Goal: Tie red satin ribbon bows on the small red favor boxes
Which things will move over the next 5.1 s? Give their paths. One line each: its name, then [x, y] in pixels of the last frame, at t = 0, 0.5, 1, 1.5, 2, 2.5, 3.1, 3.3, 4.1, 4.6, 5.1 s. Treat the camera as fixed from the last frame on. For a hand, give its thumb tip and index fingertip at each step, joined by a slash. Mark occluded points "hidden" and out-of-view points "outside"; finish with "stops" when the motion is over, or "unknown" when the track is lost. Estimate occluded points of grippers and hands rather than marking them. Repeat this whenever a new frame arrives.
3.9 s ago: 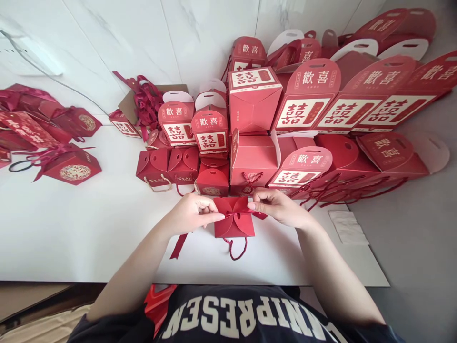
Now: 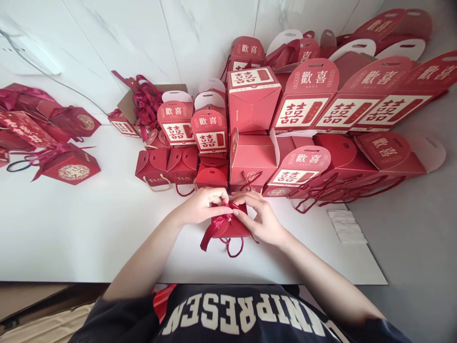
red satin ribbon: [227, 216] [228, 216] [228, 214] [227, 214] [235, 212] [232, 211] [230, 215] [231, 215] [237, 218] [229, 212] [229, 216]
left hand: [233, 211]/[225, 209] [232, 208]/[225, 210] [235, 222]/[226, 212] [233, 217]/[231, 213] [225, 213]/[229, 216] [223, 212]/[227, 218] [224, 212]/[220, 215] [226, 216]/[216, 218] [227, 218]/[221, 226] [214, 213]/[213, 217] [214, 217]/[223, 218]
right hand: [233, 213]/[232, 211] [238, 212]/[235, 214] [240, 218]/[233, 217] [242, 219]/[233, 219] [239, 216]/[235, 216] [238, 209]/[231, 207] [233, 215]/[234, 214] [236, 214]/[237, 215] [243, 212]/[246, 219] [250, 207]/[253, 212] [250, 206]/[246, 206]

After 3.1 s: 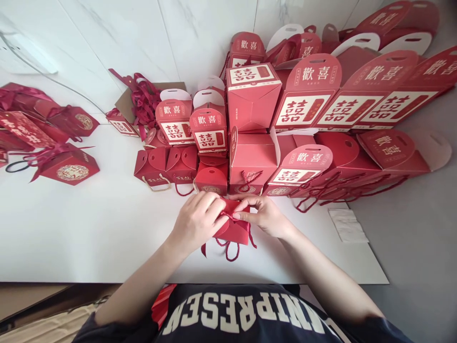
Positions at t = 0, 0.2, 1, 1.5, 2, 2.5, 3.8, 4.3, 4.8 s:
left hand: [224, 212]/[220, 216] [225, 216]/[216, 219] [227, 218]/[220, 226] [214, 213]/[213, 218] [213, 217]/[222, 219] [215, 217]/[221, 216] [212, 208]/[220, 211] [216, 208]/[213, 211] [215, 211]/[218, 214]
right hand: [233, 215]/[233, 214] [236, 214]/[237, 215] [243, 212]/[246, 219] [250, 207]/[253, 212] [249, 206]/[245, 206] [237, 224]/[242, 223] [242, 208]/[241, 210] [244, 206]/[242, 206] [244, 212]/[242, 211]

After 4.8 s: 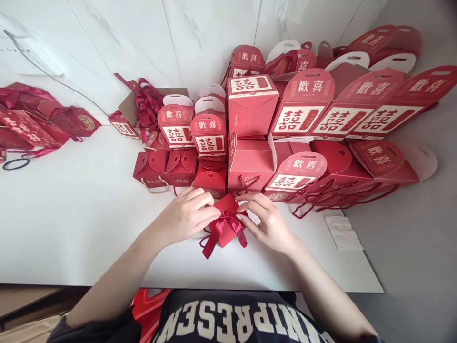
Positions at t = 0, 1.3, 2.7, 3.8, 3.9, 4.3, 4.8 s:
left hand: [213, 215]/[216, 217] [223, 218]/[212, 214] [223, 228]/[205, 220] [226, 234]/[214, 221] [227, 234]/[214, 221] [228, 235]/[215, 222] [226, 239]/[215, 227]
right hand: [242, 216]/[240, 216] [240, 220]/[245, 222] [246, 211]/[246, 214] [243, 216]/[239, 213] [242, 216]/[237, 213] [247, 210]/[240, 213] [242, 214]/[238, 205]

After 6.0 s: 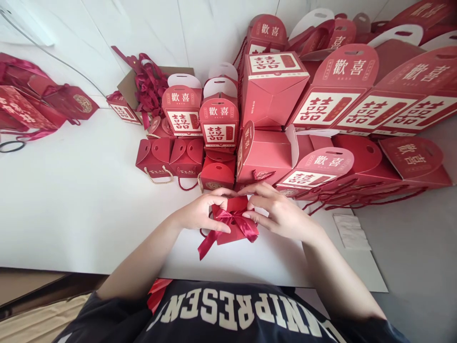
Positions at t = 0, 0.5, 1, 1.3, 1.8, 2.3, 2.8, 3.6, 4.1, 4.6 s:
left hand: [233, 234]/[218, 219] [234, 228]/[219, 220] [234, 232]/[222, 221] [234, 230]/[222, 221] [233, 225]/[217, 215] [223, 205]/[220, 203] [222, 217]/[224, 207] [222, 222]/[207, 213] [224, 205]/[207, 212] [224, 205]/[205, 210]
right hand: [247, 214]/[247, 216] [254, 219]/[246, 215] [264, 227]/[253, 215] [250, 218]/[246, 215] [235, 218]/[235, 219] [249, 221]/[244, 210] [249, 225]/[248, 228] [246, 208]/[250, 223] [247, 207]/[251, 221] [250, 207]/[254, 221]

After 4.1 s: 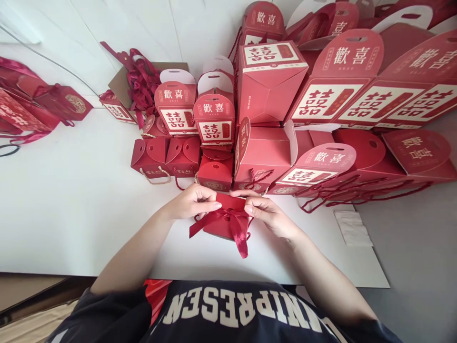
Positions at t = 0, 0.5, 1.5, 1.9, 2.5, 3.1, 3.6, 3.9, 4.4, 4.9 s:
small red favor box with cord handles: [226, 217] [227, 216] [228, 213] [228, 212] [228, 219] [242, 223] [237, 215] stops
red satin ribbon: [228, 213] [228, 213] [228, 210] [229, 210] [228, 215] [241, 219] [238, 210] stops
left hand: [222, 206]/[204, 213] [222, 206]/[203, 211] [229, 199]/[207, 206] [220, 200]/[213, 196] [206, 215]/[198, 228] [224, 229]/[217, 242] [222, 220]/[218, 232] [225, 224]/[227, 232] [220, 224]/[223, 232] [212, 216]/[204, 216]
right hand: [245, 207]/[249, 221] [248, 207]/[253, 221] [249, 229]/[257, 249] [272, 227]/[263, 220] [244, 228]/[249, 230] [251, 210]/[259, 218] [254, 216]/[253, 209] [258, 218]/[259, 219] [250, 202]/[264, 210] [251, 199]/[253, 201]

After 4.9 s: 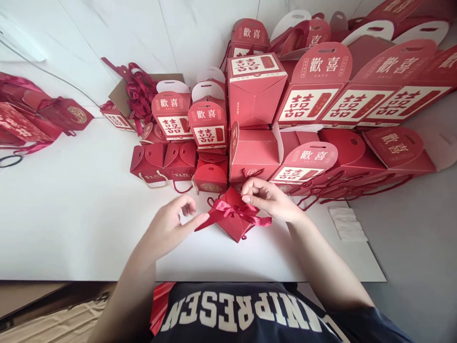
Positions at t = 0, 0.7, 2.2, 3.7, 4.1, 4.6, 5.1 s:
small red favor box with cord handles: [234, 214] [234, 219] [212, 209] [208, 213] [210, 218] [213, 219] [216, 215]
red satin ribbon: [234, 210] [237, 209] [213, 201] [212, 207] [215, 214] [216, 216] [204, 216]
left hand: [208, 216]/[201, 216] [237, 209]/[234, 211] [211, 197]/[204, 199] [213, 209]/[206, 204] [214, 217]/[212, 212] [215, 218]/[215, 216] [217, 210]/[215, 208]
right hand: [244, 198]/[247, 200] [238, 196]/[238, 196] [240, 209]/[240, 221] [239, 211]/[233, 212] [225, 214]/[228, 217] [222, 200]/[224, 205] [200, 247]/[195, 238]

